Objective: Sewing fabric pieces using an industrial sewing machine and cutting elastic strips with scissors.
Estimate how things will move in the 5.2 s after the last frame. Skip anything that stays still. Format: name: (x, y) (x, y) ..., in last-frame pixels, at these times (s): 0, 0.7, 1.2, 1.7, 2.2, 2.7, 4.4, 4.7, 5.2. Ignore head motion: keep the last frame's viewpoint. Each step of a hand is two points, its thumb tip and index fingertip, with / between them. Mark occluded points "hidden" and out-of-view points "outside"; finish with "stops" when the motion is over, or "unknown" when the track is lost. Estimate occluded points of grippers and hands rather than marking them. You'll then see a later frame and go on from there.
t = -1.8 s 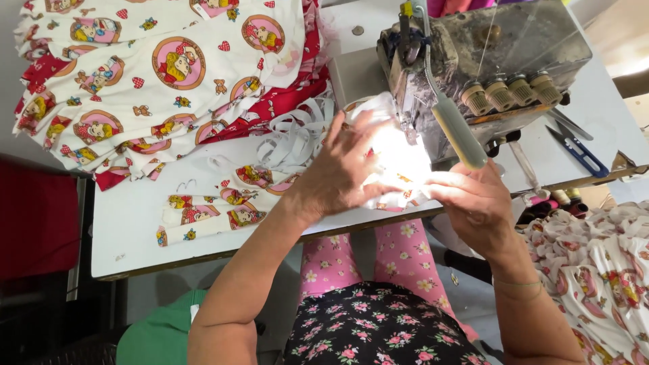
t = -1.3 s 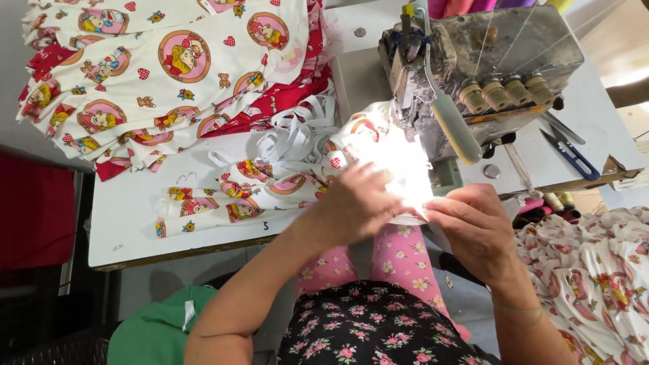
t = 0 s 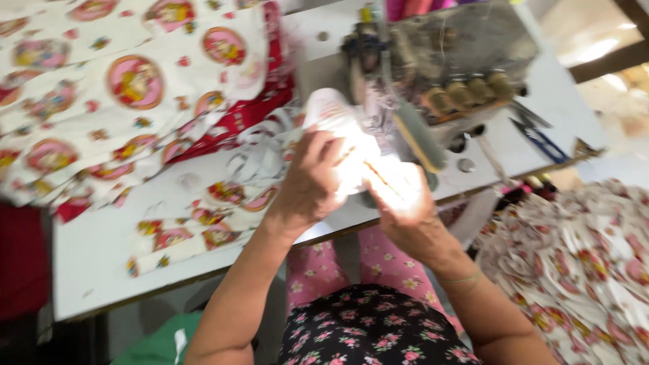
white cartoon-print fabric piece: (335, 152) (260, 216) (244, 228) (237, 246) (20, 319) outside hidden hidden hidden
blue-handled thread snips: (540, 141) (530, 136) (418, 179) (402, 182) (536, 142) hidden (530, 141) stops
left hand: (343, 167)/(354, 153) (336, 183)/(337, 160) (338, 178)/(337, 175) (327, 186)/(329, 191) unknown
right hand: (377, 183)/(361, 175) (524, 144)/(539, 140) (409, 186)/(419, 177) (399, 198)/(406, 196) (527, 158)/(552, 135) outside unknown

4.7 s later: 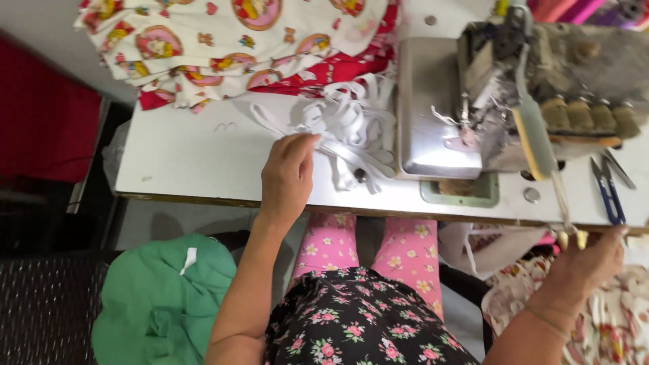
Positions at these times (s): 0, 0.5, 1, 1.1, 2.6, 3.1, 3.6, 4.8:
blue-handled thread snips: (608, 193) (608, 193) (608, 193) (608, 193) hidden hidden hidden (325, 120)
bunch of white elastic strips: (343, 127) (343, 127) (342, 119) (341, 122) (320, 132) (325, 126) (309, 129) (292, 141)
left hand: (305, 153)/(317, 138) (295, 144)/(299, 131) (292, 142)/(297, 131) (286, 136)/(289, 134) (272, 152)/(265, 151) (276, 121)/(274, 119) (226, 130)/(222, 103) (242, 141)/(244, 143)
right hand: (624, 226)/(606, 221) (592, 218)/(588, 218) (592, 223)/(583, 202) (596, 224)/(588, 200) unknown

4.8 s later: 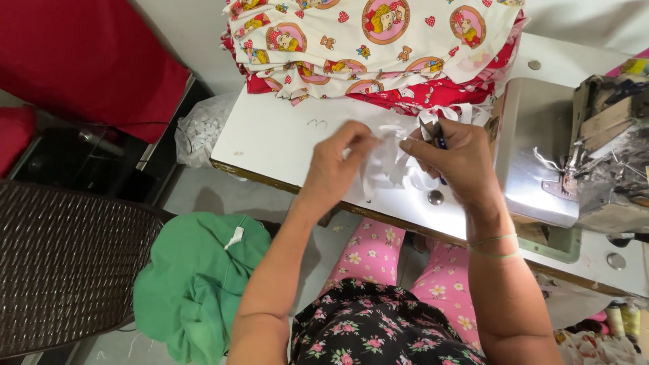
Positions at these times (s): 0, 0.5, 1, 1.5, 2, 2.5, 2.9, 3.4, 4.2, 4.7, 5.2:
blue-handled thread snips: (435, 137) (490, 123) (525, 100) (522, 93) (493, 105) (515, 126) (550, 117) (524, 81) (447, 157) (444, 179) (374, 282)
bunch of white elastic strips: (406, 150) (419, 140) (440, 130) (438, 133) (423, 152) (429, 157) (446, 140) (438, 142) (427, 142) (432, 145) (429, 140)
left hand: (377, 140)/(375, 142) (361, 76)/(367, 75) (367, 16)/(377, 12) (366, 11)/(380, 7) (361, 82)/(382, 67) (404, 153)/(425, 142) (349, 88)/(368, 81) (377, 116)/(372, 122) (393, 116)/(400, 99) (386, 157)/(396, 151) (357, 146)/(362, 143)
right hand: (405, 145)/(414, 144) (451, 120)/(485, 147) (485, 93)/(503, 105) (474, 92)/(495, 102) (460, 112)/(469, 118) (470, 130)/(476, 126) (507, 110)/(521, 117) (509, 82)/(517, 92) (414, 147)/(415, 147) (416, 169)/(411, 173) (363, 283)/(359, 291)

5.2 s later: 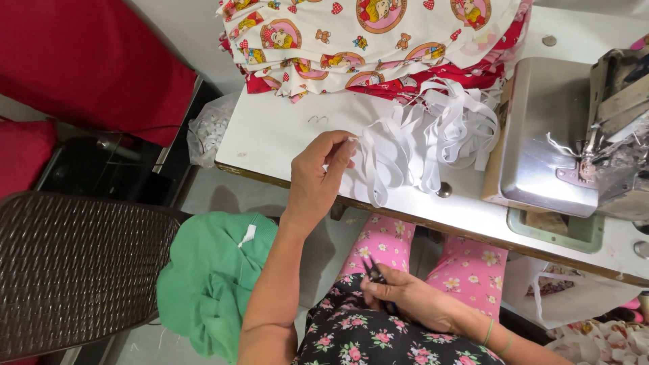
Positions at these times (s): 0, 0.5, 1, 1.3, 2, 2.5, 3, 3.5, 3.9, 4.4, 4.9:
blue-handled thread snips: (378, 281) (392, 180) (383, 173) (382, 175) (384, 173) (389, 168) (386, 177) (386, 181) (382, 172) (401, 171) (383, 168)
bunch of white elastic strips: (424, 137) (435, 139) (429, 135) (429, 136) (427, 144) (425, 145) (423, 147) (420, 145) (416, 147) stops
left hand: (350, 147)/(356, 144) (362, 161)/(365, 160) (372, 179)/(365, 164) (367, 172)/(375, 163) (367, 183)/(371, 162) (351, 179)/(365, 171) (369, 180)/(372, 164) (336, 177)/(353, 168) (347, 193)/(359, 161) (341, 176)/(349, 169) (362, 187)/(351, 170)
right hand: (367, 283)/(363, 291) (378, 183)/(390, 186) (376, 181)/(386, 175) (376, 180)/(385, 177) (375, 177)/(390, 179) (382, 174)/(397, 179) (381, 181)/(391, 187) (376, 186)/(394, 191) (372, 177)/(387, 180) (388, 176)/(396, 184) (376, 172)/(389, 175)

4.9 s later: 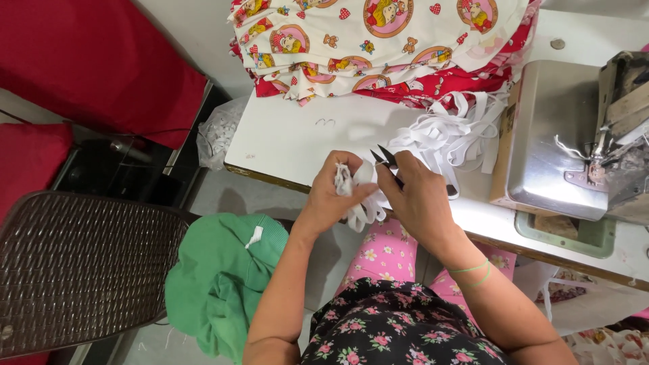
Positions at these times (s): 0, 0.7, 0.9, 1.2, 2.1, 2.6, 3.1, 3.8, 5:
blue-handled thread snips: (391, 166) (394, 177) (414, 174) (394, 172) (390, 175) (391, 173) (392, 170) (404, 173) (416, 169)
bunch of white elastic strips: (421, 147) (426, 149) (417, 151) (423, 150) (422, 150) (422, 150) (424, 149) (413, 147) (398, 163)
left hand: (370, 185)/(359, 168) (393, 171)/(396, 158) (376, 168)/(379, 158) (362, 175)/(371, 168) (388, 177)/(397, 159) (371, 174)/(382, 160) (352, 176)/(364, 180) (356, 168)/(370, 156) (378, 163)/(371, 160)
right hand: (384, 170)/(396, 173) (386, 178)/(397, 185) (403, 177)/(412, 184) (383, 176)/(398, 177) (379, 176)/(397, 179) (387, 184)/(402, 187) (380, 173)/(400, 179) (394, 176)/(408, 182) (402, 170)/(413, 181)

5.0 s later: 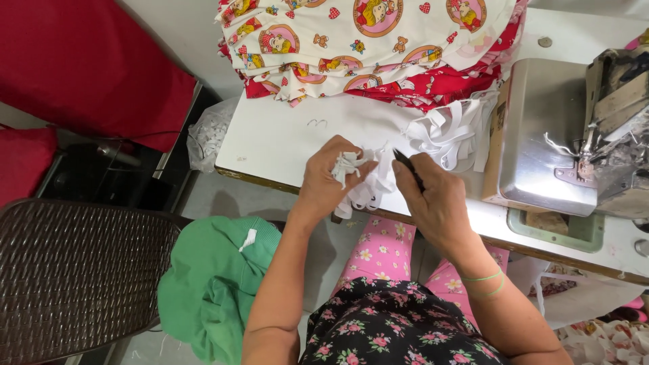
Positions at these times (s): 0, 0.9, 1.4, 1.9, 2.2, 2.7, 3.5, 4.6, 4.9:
blue-handled thread snips: (409, 168) (397, 164) (405, 159) (409, 168) (411, 167) (407, 165) (420, 171) (426, 163) (412, 160)
left hand: (371, 163)/(364, 160) (380, 172)/(380, 155) (377, 176)/(377, 159) (395, 166)/(397, 153) (379, 160)/(381, 152) (392, 180)/(396, 154) (387, 161)/(388, 154) (397, 157)/(396, 147) (384, 168)/(386, 158)
right hand: (395, 169)/(406, 180) (390, 164)/(402, 177) (395, 158)/(410, 167) (401, 166)/(411, 182) (402, 168)/(419, 176) (398, 170)/(414, 173) (411, 173)/(424, 182) (416, 167)/(428, 179) (399, 164)/(419, 170)

